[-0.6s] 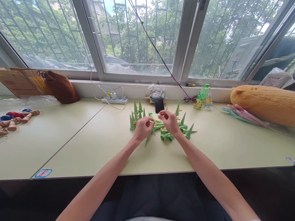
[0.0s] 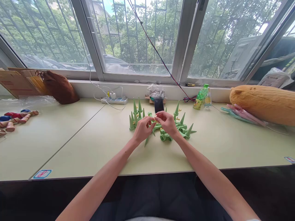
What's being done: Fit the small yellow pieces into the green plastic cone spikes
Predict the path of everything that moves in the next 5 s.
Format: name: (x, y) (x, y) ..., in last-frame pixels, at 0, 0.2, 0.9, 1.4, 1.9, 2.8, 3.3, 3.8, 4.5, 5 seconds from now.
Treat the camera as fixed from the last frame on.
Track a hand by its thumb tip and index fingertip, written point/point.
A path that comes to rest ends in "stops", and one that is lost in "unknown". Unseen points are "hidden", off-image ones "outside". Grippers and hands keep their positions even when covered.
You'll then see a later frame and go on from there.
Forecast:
small green plastic cone spike: (153, 132) (153, 132) (153, 132) (153, 132) (153, 132) (153, 132) (153, 132) (153, 129) (149, 125) (147, 125)
left hand: (156, 123)/(155, 122) (155, 123)/(155, 121) (155, 121)/(156, 123) (153, 119)/(154, 124) (152, 118)/(151, 124) (151, 120)/(150, 118) (152, 122)/(149, 122) (152, 121)/(151, 121) (150, 116)/(149, 117) (149, 116)/(150, 116)

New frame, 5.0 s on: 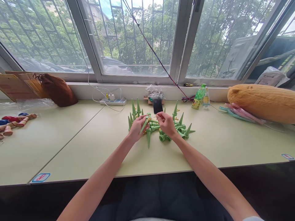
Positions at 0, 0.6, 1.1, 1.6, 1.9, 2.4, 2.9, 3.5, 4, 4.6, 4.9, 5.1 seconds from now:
right hand: (157, 116)/(156, 117) (156, 117)/(154, 119) (155, 118)/(153, 119) (155, 118)/(153, 119) (154, 119)/(153, 119) (153, 120)/(152, 120) (153, 120)/(152, 121) (153, 120)/(152, 122) (153, 118)/(155, 125) stops

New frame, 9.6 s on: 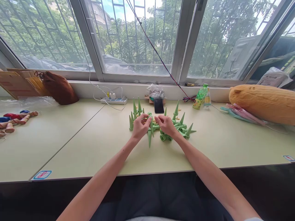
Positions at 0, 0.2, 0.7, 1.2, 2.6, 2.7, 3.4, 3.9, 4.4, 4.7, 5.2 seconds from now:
left hand: (153, 118)/(150, 119) (153, 118)/(151, 119) (153, 118)/(151, 119) (152, 117)/(150, 118) (157, 125)/(156, 116) (158, 126)/(157, 117) (155, 124)/(160, 119) (155, 124)/(158, 117) (155, 123)/(158, 117) (156, 123)/(156, 116) (158, 125)/(155, 117)

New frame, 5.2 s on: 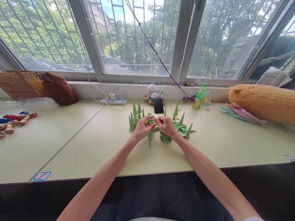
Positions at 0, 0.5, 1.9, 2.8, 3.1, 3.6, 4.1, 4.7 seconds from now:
left hand: (158, 125)/(155, 117) (157, 126)/(155, 118) (156, 124)/(156, 118) (155, 124)/(155, 118) (155, 124)/(155, 117) (154, 120)/(154, 116) stops

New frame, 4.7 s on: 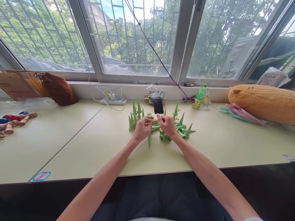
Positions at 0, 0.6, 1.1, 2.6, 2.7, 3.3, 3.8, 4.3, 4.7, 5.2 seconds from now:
small green plastic cone spike: (149, 120) (151, 120) (161, 112) (168, 106) (168, 106) (168, 105) (168, 105) (167, 104) (168, 103) (166, 103)
right hand: (158, 114)/(163, 124) (151, 124)/(151, 122) (160, 114)/(160, 115) (168, 106)/(168, 109) (168, 106)/(168, 109) (167, 106)/(167, 108) (168, 106)/(167, 107) (167, 105)/(167, 108) (166, 103)/(167, 108) (165, 105)/(166, 110)

